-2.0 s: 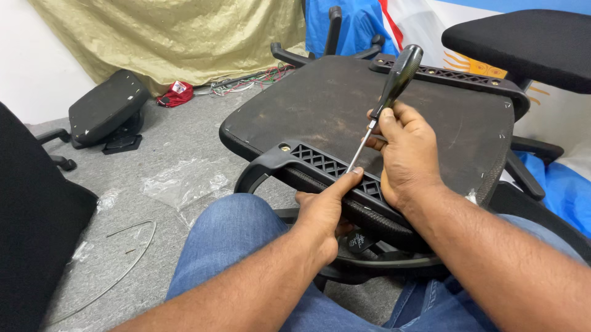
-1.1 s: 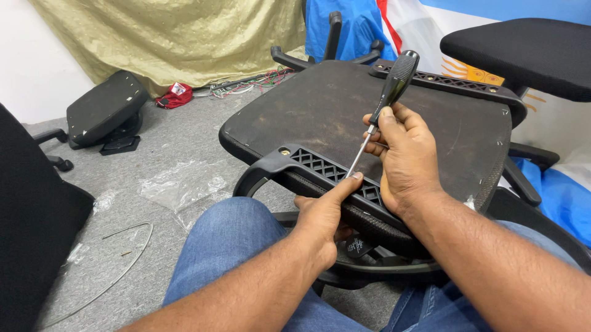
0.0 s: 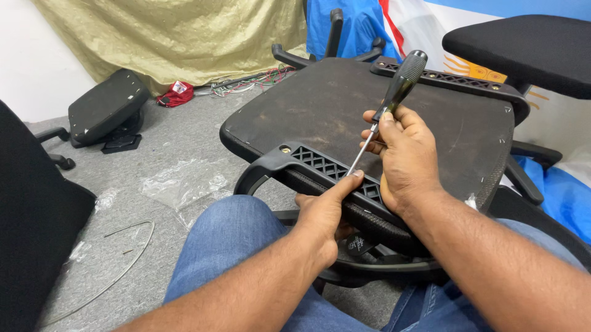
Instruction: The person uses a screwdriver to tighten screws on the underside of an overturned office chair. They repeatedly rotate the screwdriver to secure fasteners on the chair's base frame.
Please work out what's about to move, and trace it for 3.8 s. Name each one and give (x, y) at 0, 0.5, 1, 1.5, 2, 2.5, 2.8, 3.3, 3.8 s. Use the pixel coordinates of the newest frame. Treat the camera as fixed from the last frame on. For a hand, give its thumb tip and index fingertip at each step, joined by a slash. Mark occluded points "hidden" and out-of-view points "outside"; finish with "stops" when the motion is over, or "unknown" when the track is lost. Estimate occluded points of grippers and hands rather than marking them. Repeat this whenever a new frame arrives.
right hand: (384, 115)/(377, 107) (376, 113)/(380, 100) (376, 109)/(376, 106) (370, 116)/(378, 103) (376, 110)/(375, 100) stops

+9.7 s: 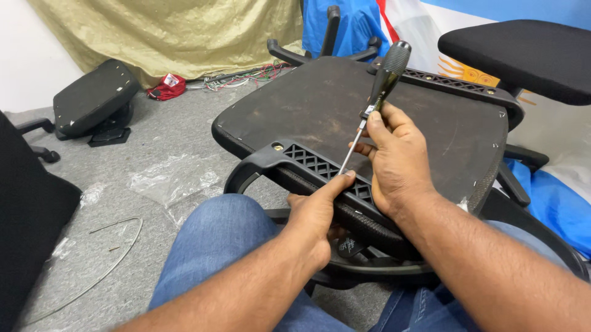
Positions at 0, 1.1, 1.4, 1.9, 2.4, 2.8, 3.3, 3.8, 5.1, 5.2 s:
black-handled screwdriver: (380, 90) (394, 97) (403, 94) (403, 91) (353, 75) (365, 75) (352, 81) (372, 77) (362, 83) (369, 79)
left hand: (352, 174)/(318, 189) (357, 177)/(314, 187) (347, 181)/(311, 188) (345, 177)/(304, 190) (341, 169)/(324, 160) (345, 168)/(341, 164) (348, 168)/(347, 162) stops
right hand: (371, 111)/(364, 102) (370, 113)/(378, 96) (380, 108)/(384, 96) (381, 105)/(386, 88) (349, 111)/(343, 92) (356, 109)/(346, 97) (352, 114)/(345, 101) (360, 109)/(351, 92) (358, 120)/(345, 104) (357, 122)/(351, 98)

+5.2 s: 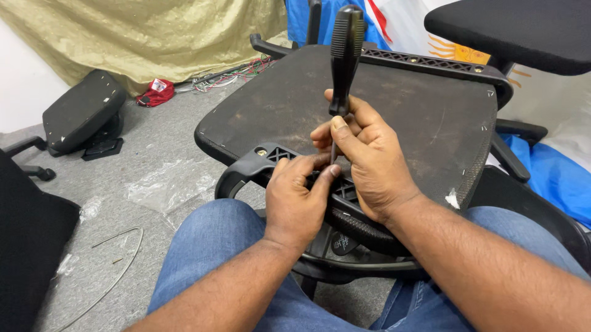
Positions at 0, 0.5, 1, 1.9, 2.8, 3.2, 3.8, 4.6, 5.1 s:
black-handled screwdriver: (343, 76) (338, 79) (335, 82) (368, 83) (336, 85) stops
right hand: (334, 121)/(327, 96) (327, 126)/(321, 96) (327, 129)/(320, 101) (341, 116)/(341, 111) (333, 123)/(330, 111) stops

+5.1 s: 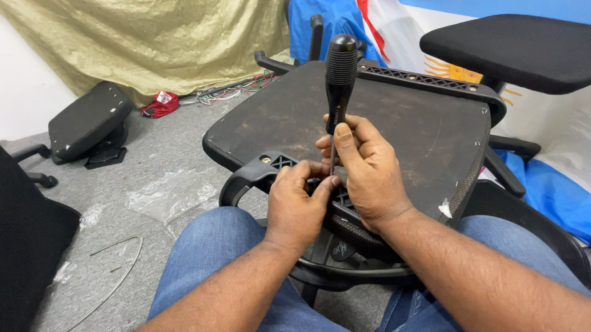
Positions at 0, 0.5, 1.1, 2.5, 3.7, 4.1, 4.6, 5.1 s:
right hand: (341, 129)/(326, 123) (331, 134)/(327, 122) (332, 131)/(331, 122) (333, 123)/(339, 107) (325, 130)/(326, 116) (323, 131)/(319, 113) (324, 132)/(319, 119) (328, 130)/(319, 120)

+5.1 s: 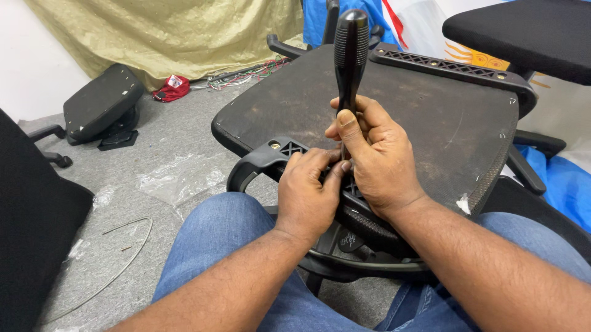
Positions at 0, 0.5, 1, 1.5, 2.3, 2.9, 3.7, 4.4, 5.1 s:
black-handled screwdriver: (349, 77) (351, 78) (339, 76) (337, 80) (329, 85) (334, 87) stops
right hand: (342, 115)/(333, 105) (349, 117)/(334, 108) (344, 68)/(331, 76) (369, 42)/(323, 92) (335, 32)/(328, 18) outside/(331, 38) outside/(325, 39) outside/(325, 45) (365, 1)/(325, 49)

